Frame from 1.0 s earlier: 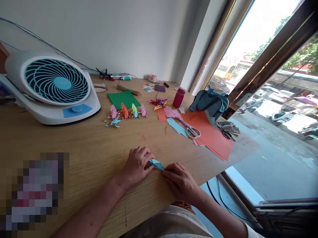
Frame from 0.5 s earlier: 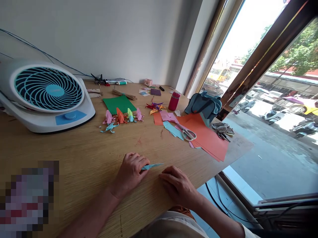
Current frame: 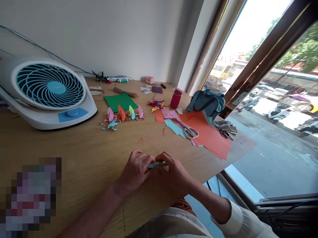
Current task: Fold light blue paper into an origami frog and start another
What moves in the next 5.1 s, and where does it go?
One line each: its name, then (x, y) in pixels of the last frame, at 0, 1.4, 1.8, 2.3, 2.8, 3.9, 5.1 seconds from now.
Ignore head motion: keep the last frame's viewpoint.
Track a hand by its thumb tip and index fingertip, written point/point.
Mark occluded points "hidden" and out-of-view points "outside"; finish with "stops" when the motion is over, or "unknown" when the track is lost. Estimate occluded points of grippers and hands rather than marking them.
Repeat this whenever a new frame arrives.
light blue folded paper: (157, 165) (149, 159) (149, 160) (149, 161) (152, 162) (154, 153) (152, 164)
left hand: (152, 165)/(154, 165) (152, 159)/(146, 161) (152, 159)/(144, 162) (150, 160)/(148, 163) (152, 162)/(149, 155) (152, 160)/(149, 164) (154, 165)/(153, 167)
right hand: (158, 168)/(156, 163) (150, 162)/(152, 163) (149, 162)/(153, 163) (152, 159)/(152, 161) (151, 160)/(151, 161) (151, 156)/(156, 158) (158, 172)/(155, 171)

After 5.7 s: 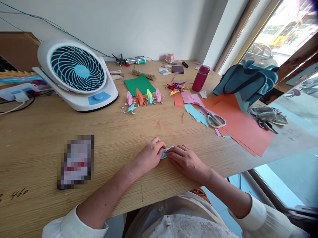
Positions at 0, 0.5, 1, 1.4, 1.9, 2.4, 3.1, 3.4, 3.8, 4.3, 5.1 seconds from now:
light blue folded paper: (166, 152) (166, 150) (164, 151) (164, 150) (164, 151) (163, 152) stops
left hand: (162, 149)/(166, 152) (159, 156)/(164, 157) (161, 156)/(160, 159) (160, 155)/(159, 159) (161, 155)/(162, 158) (160, 155)/(160, 158) (154, 157)/(157, 159) (154, 157)/(156, 158) (153, 156)/(156, 158) (154, 156)/(155, 158) (151, 159)/(153, 160)
right hand: (170, 158)/(167, 159) (171, 159)/(167, 159) (170, 154)/(170, 158) (168, 152)/(171, 157) (171, 153)/(169, 154) (167, 153)/(167, 154) (167, 152)/(167, 155) (167, 153)/(168, 155) (167, 153)/(167, 154) (166, 153)/(166, 153) (165, 151)/(162, 150)

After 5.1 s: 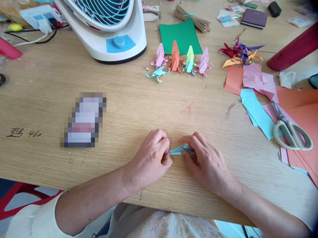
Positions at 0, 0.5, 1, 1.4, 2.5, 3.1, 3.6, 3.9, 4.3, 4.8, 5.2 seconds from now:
left hand: (164, 152)/(167, 156) (169, 153)/(177, 153) (172, 162)/(179, 156) (167, 163)/(175, 155) (158, 170)/(170, 158) (160, 164)/(174, 154) (173, 167)/(180, 154) (171, 167)/(180, 153) (168, 167)/(180, 152) (168, 166)/(181, 152) (165, 164)/(181, 154)
right hand: (186, 151)/(182, 146) (186, 151)/(181, 146) (188, 150)/(184, 152) (184, 150)/(182, 151) (184, 149)/(182, 154) (185, 149)/(182, 153) (195, 150)/(187, 150) (196, 151)/(189, 152) stops

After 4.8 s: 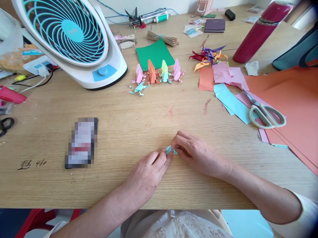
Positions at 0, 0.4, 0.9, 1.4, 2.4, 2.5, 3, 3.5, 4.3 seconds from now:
light blue folded paper: (170, 150) (170, 151) (169, 151) (169, 151) (171, 148) (171, 148) (172, 152) (177, 150) (188, 122)
left hand: (159, 168)/(170, 153) (157, 167)/(171, 154) (156, 165)/(172, 155) (156, 165)/(172, 155) (164, 174)/(173, 156) (165, 174)/(173, 156) (163, 171)/(165, 152) (175, 157)/(169, 156) (193, 131)/(183, 131)
right hand: (180, 149)/(176, 152) (180, 149)/(175, 153) (180, 149)/(174, 151) (179, 148)/(173, 151) (172, 150)/(174, 143) (172, 150)/(173, 142) (176, 154)/(174, 149) (179, 153)/(176, 150) (191, 127)/(192, 127)

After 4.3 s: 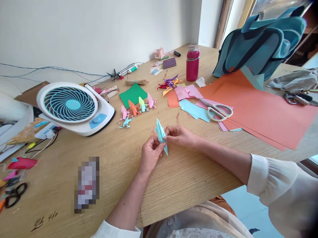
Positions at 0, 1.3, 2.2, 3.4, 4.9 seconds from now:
left hand: (167, 142)/(162, 144) (165, 143)/(161, 143) (162, 142)/(159, 141) (164, 142)/(161, 147) (160, 141)/(157, 151)
right hand: (162, 140)/(167, 139) (163, 146)/(167, 147) (160, 143)/(164, 143) (165, 142)/(167, 142) (162, 142)/(167, 144)

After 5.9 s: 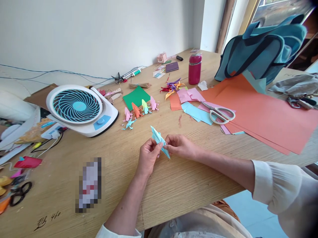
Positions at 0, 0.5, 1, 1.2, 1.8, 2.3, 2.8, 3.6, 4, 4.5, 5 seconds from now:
light blue folded paper: (160, 141) (158, 139) (159, 140) (157, 139) (159, 140) (159, 141) (163, 149) (166, 153) stops
left hand: (164, 143)/(160, 147) (161, 141)/(157, 147) (163, 142)/(160, 146) (161, 141)/(158, 145) (162, 143)/(160, 146) (161, 142)/(158, 147) (166, 149)/(162, 154) (166, 157)/(164, 155) (165, 156)/(167, 159) (165, 160)/(169, 158) (164, 165)/(168, 160)
right hand: (161, 149)/(166, 149) (161, 156)/(168, 156) (161, 154)/(164, 155) (162, 152)/(162, 153) (163, 151)/(169, 154) (163, 151)/(166, 151) (165, 143)/(168, 142) (171, 148)/(175, 149) (169, 146)/(172, 146) (172, 150)/(170, 149) (172, 150)/(171, 151)

